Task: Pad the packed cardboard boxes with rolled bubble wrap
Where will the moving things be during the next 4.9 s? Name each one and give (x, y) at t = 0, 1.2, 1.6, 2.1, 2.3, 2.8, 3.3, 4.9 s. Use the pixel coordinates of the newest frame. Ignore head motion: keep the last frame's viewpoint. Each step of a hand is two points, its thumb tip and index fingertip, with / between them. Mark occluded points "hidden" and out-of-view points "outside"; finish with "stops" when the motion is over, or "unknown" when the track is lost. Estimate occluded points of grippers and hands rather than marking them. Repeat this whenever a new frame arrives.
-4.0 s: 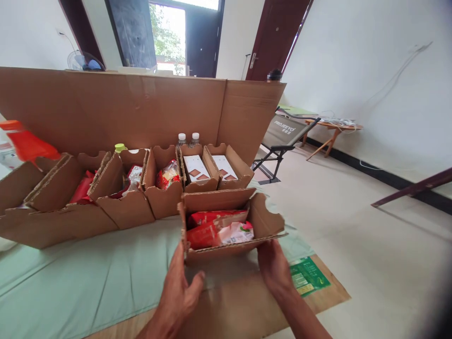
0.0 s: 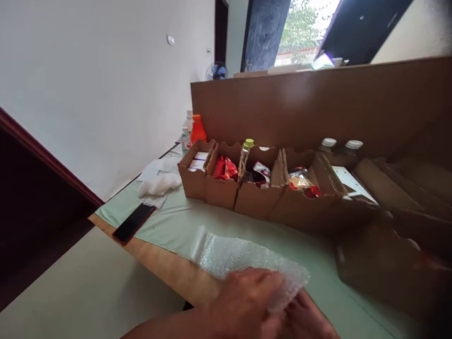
long bubble wrap strip: (247, 264) (267, 294) (286, 306) (280, 303) (272, 295) (263, 290) (274, 296) hidden
left hand: (273, 316)/(282, 290) (258, 306)/(266, 274) (235, 283)/(243, 263) (221, 266)/(219, 264) (216, 251)/(220, 248) (205, 240)/(206, 224) (205, 243)/(212, 227) (151, 202)/(153, 197)

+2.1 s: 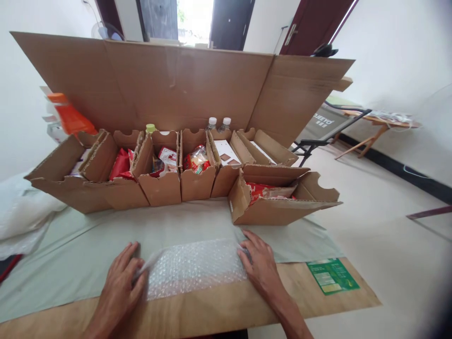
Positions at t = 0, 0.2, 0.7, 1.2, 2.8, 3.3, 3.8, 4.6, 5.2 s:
long bubble wrap strip: (196, 266) (186, 266) (180, 267) (189, 265) hidden hidden hidden hidden hidden
short bubble wrap piece: hidden hidden hidden hidden outside outside outside (165, 269) (204, 267)
left hand: (140, 270)/(141, 267) (128, 260)/(135, 252) (112, 256)/(117, 234) (113, 258)/(124, 234) outside/(2, 240) outside (6, 232)/(5, 243) (120, 248)/(118, 226) (167, 260)/(178, 247)
right hand: (242, 249)/(239, 248) (237, 271)/(234, 262) (231, 264)/(234, 245) (230, 258)/(234, 240) unknown

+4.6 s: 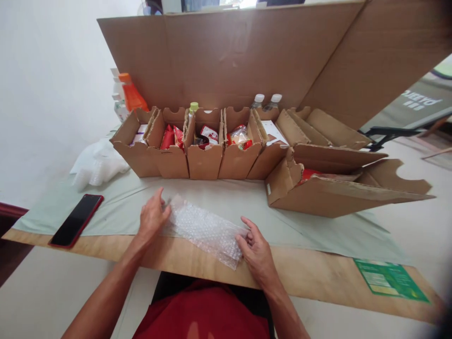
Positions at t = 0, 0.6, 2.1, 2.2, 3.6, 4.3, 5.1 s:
short bubble wrap piece: (206, 231) (245, 236) (223, 241) (226, 236) (236, 235) (237, 239) (233, 252)
left hand: (171, 206)/(169, 191) (213, 221)/(223, 213) (208, 246)/(205, 235) (209, 246)/(207, 239) (217, 241)/(225, 236) (224, 236)/(229, 236) (236, 248)/(222, 216)
right hand: (237, 234)/(239, 219) (272, 226)/(272, 213) (247, 220)/(235, 200) (240, 259)/(228, 227) (245, 253)/(238, 244) (244, 254)/(242, 245) (249, 252)/(250, 233)

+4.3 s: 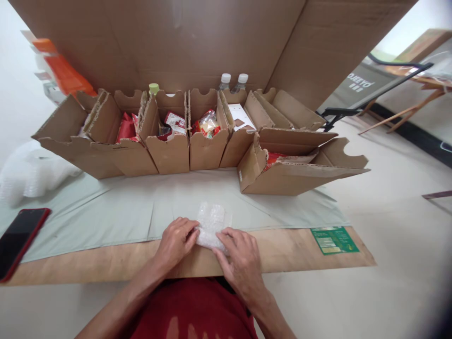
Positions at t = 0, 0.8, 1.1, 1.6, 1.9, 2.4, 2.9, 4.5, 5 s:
cardboard box with red snack packets: (297, 165) (297, 165) (297, 165) (297, 165) (301, 166) (306, 168) (305, 162) (267, 199) (298, 216)
short bubble wrap piece: (211, 228) (206, 243) (209, 244) (290, 234) (283, 204) (275, 166) hidden (244, 221) (244, 221)
left hand: (196, 228)/(202, 227) (205, 241)/(192, 209) (214, 254)/(201, 216) (242, 222)/(249, 195) (275, 178)/(287, 179) (270, 180)/(286, 181) (256, 188)/(250, 158) (248, 265)/(226, 220) (256, 234)/(250, 206)
right hand: (216, 243)/(213, 234) (218, 242)/(220, 222) (216, 242)/(217, 241) (312, 234)/(309, 231) unknown

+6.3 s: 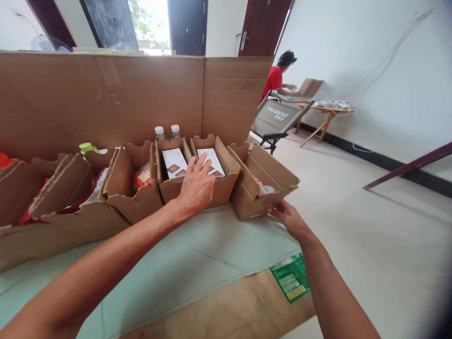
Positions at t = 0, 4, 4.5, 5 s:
cardboard box with red snack packets: (260, 183) hidden (237, 163) (237, 163)
cardboard box with white carton: (215, 170) (141, 221) stops
left hand: (210, 184)/(211, 183) outside unknown

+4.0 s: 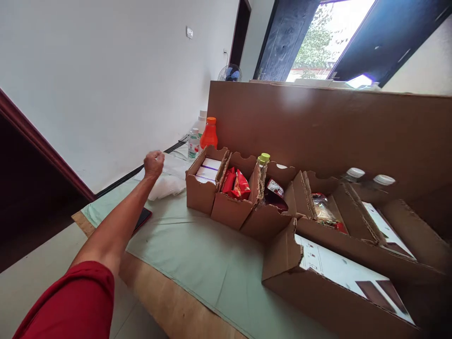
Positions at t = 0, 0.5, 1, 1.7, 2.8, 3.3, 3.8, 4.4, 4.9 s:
long bubble wrap strip: (168, 165) (184, 210) (224, 321) outside outside outside (242, 297) (238, 299) (237, 298)

